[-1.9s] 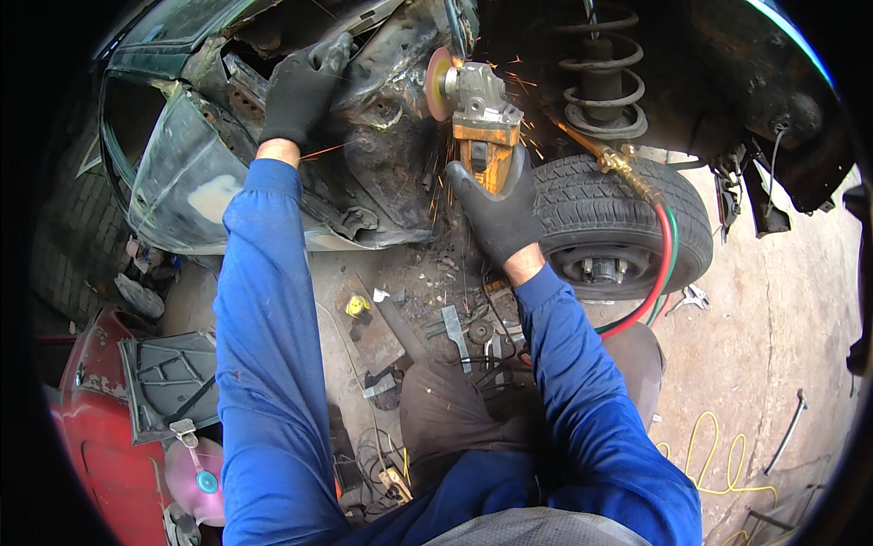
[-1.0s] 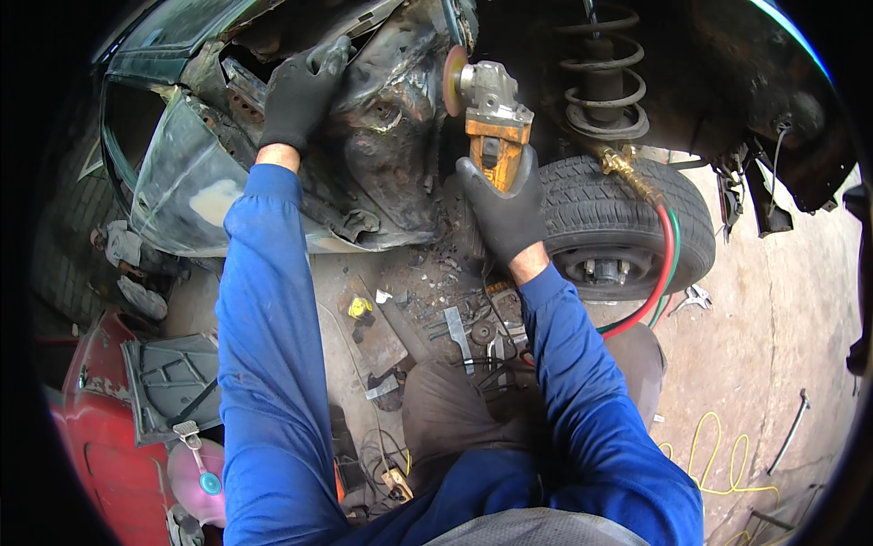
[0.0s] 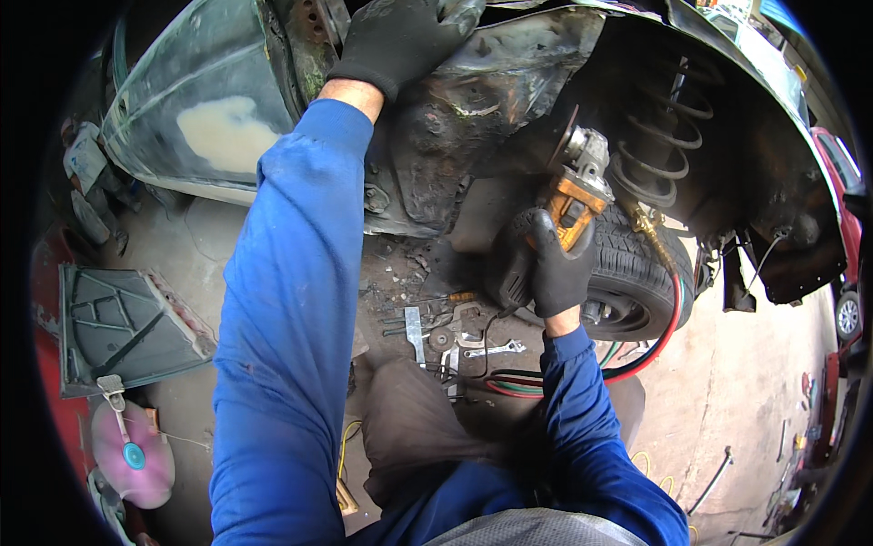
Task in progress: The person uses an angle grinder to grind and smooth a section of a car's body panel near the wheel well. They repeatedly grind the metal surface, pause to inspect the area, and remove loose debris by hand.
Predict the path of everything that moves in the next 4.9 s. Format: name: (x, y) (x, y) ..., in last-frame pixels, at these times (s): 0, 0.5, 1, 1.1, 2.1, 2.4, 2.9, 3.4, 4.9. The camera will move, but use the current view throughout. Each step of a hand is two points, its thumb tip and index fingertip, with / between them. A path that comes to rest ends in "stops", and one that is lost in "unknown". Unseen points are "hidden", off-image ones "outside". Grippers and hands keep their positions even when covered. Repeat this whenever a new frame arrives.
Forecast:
orange angle grinder: (574, 203) (566, 247) (495, 308) (499, 310) (507, 306) (514, 307) (513, 309) (510, 310) (506, 302)
left hand: (478, 5)/(434, 17) (463, 10)/(442, 7) (559, 89)/(604, 77) (551, 63)/(571, 55) (577, 69)/(608, 61) (583, 70)/(612, 60) (570, 62)/(616, 46) (495, 21)/outside (493, 34)/(447, 16)
right hand: (540, 215)/(556, 204) (538, 274)/(548, 256) (492, 347)/(498, 314) (498, 350)/(502, 315) (510, 344)/(511, 311) (519, 344)/(519, 312) (518, 347)/(516, 312) (518, 351)/(518, 304) (517, 343)/(516, 299)

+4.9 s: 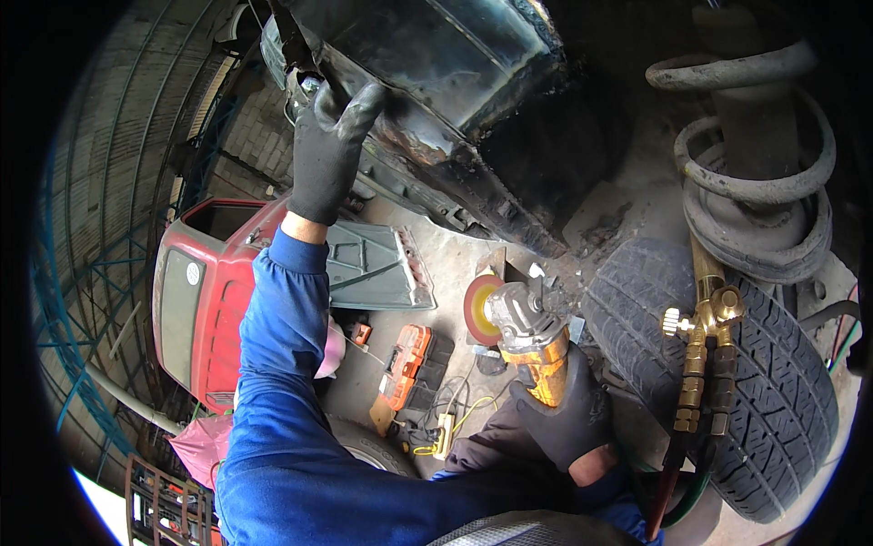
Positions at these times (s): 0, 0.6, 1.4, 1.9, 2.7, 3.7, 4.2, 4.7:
orange angle grinder: (536, 348) (539, 347) (547, 348) (551, 350) (550, 344) (524, 260) (475, 210) (479, 202)
left hand: (378, 91)/(369, 86) (353, 113)/(369, 79) (333, 116)/(345, 71) (333, 113)/(349, 62) (393, 89)/(391, 54) (375, 76)/(403, 82) (377, 82)/(399, 89) (377, 82)/(396, 91)
right hand: (515, 393)/(558, 350) (519, 392)/(562, 351) (527, 390)/(571, 348) (529, 393)/(575, 347) (511, 369)/(539, 356) (501, 296)/(531, 292) (454, 252)/(511, 250) (458, 244)/(514, 244)

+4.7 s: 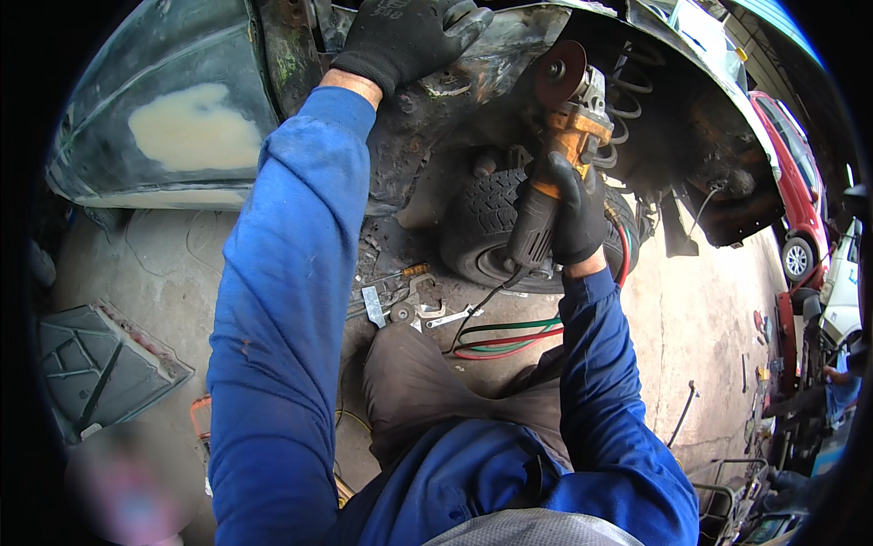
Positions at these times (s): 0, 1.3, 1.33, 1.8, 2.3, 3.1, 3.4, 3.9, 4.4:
right hand: (560, 155)/(540, 162) (556, 154)/(541, 159) (556, 153)/(542, 158) (556, 154)/(542, 159) (555, 152)/(546, 152) (553, 153)/(550, 148) (545, 166)/(545, 149) (549, 156)/(548, 147) (548, 157)/(546, 148)

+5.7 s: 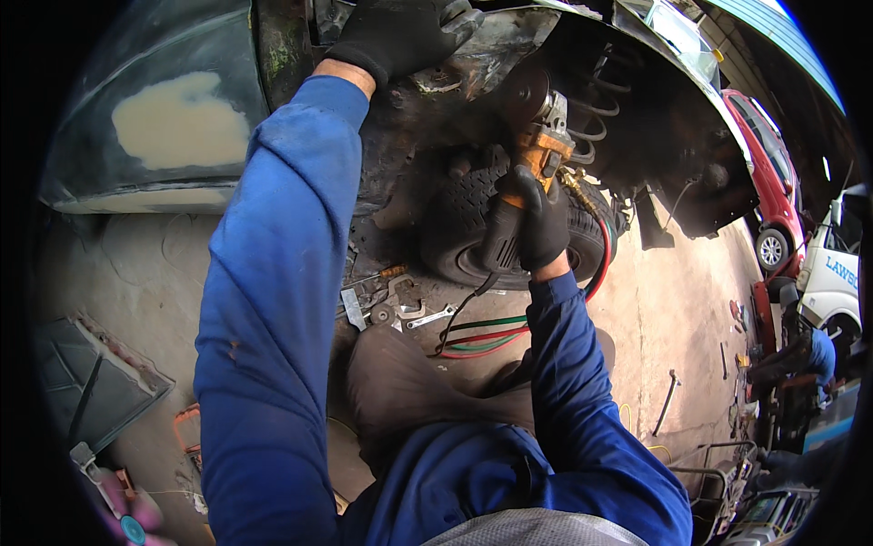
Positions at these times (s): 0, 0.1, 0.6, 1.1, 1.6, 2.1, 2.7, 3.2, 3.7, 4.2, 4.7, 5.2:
orange angle grinder: (542, 153) (540, 157) (542, 149) (547, 132) (549, 131) (546, 131) (546, 131) (544, 132) (542, 130) (541, 130) (507, 237) (454, 283)
left hand: (467, 25)/(450, 22) (468, 24)/(451, 22) (469, 18)/(447, 24) (466, 21)/(442, 25) (469, 23)/(443, 25) (470, 22)/(449, 23) (469, 25)/(444, 27) (469, 24)/(446, 26) (469, 22)/(445, 27) (470, 21)/(444, 25) (448, 21)/(435, 9) (442, 20)/(417, 1)
right hand: (519, 172)/(511, 171) (520, 179)/(509, 180) (523, 164)/(513, 158) (528, 152)/(517, 145) (526, 145)/(520, 138) (518, 149)/(520, 139) (513, 156)/(519, 141) (516, 148)/(517, 141) (517, 147)/(519, 138) (517, 145)/(512, 141) (492, 264)/(489, 250) (452, 317)/(448, 299)

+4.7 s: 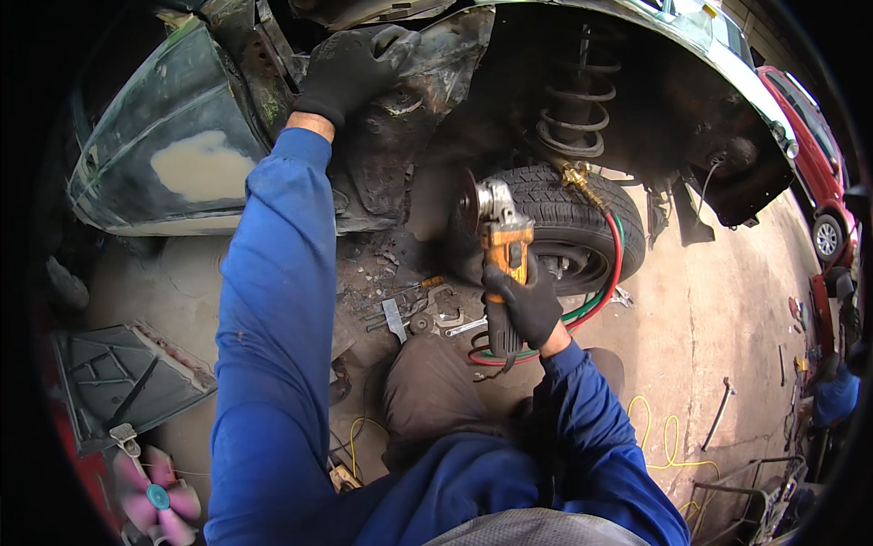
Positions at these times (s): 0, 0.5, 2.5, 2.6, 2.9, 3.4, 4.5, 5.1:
orange angle grinder: (506, 242) (468, 290) (509, 226) (507, 229) (525, 193) (541, 135) (536, 117) (542, 110)
left hand: (407, 44)/(398, 35) (396, 46)/(375, 33) (397, 63)/(395, 49) (398, 63)/(395, 49) stops
right hand: (489, 269)/(492, 256) (463, 323)/(464, 306) (481, 274)/(480, 266) (486, 270)/(481, 263) (490, 236)/(500, 235) (504, 172)/(522, 165) (499, 154)/(525, 146) (498, 150)/(532, 137)

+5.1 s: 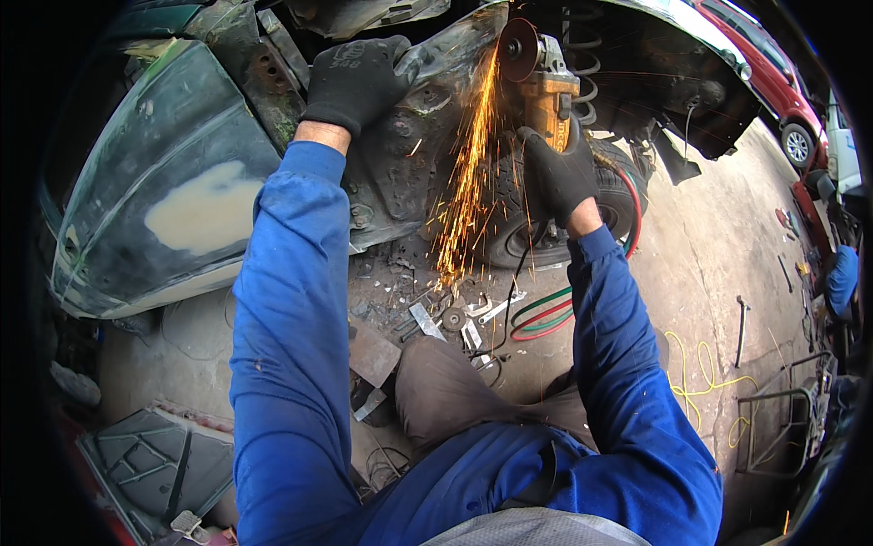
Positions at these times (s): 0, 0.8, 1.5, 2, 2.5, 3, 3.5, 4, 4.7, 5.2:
orange angle grinder: (550, 90) (552, 81) (555, 70) (551, 79) (548, 94) (548, 95) (547, 97) stops
right hand: (521, 132)/(542, 116) (524, 123)/(545, 111) (526, 111)/(546, 99) (524, 119)/(544, 106) (522, 136)/(543, 118) (518, 137)/(543, 120) stops

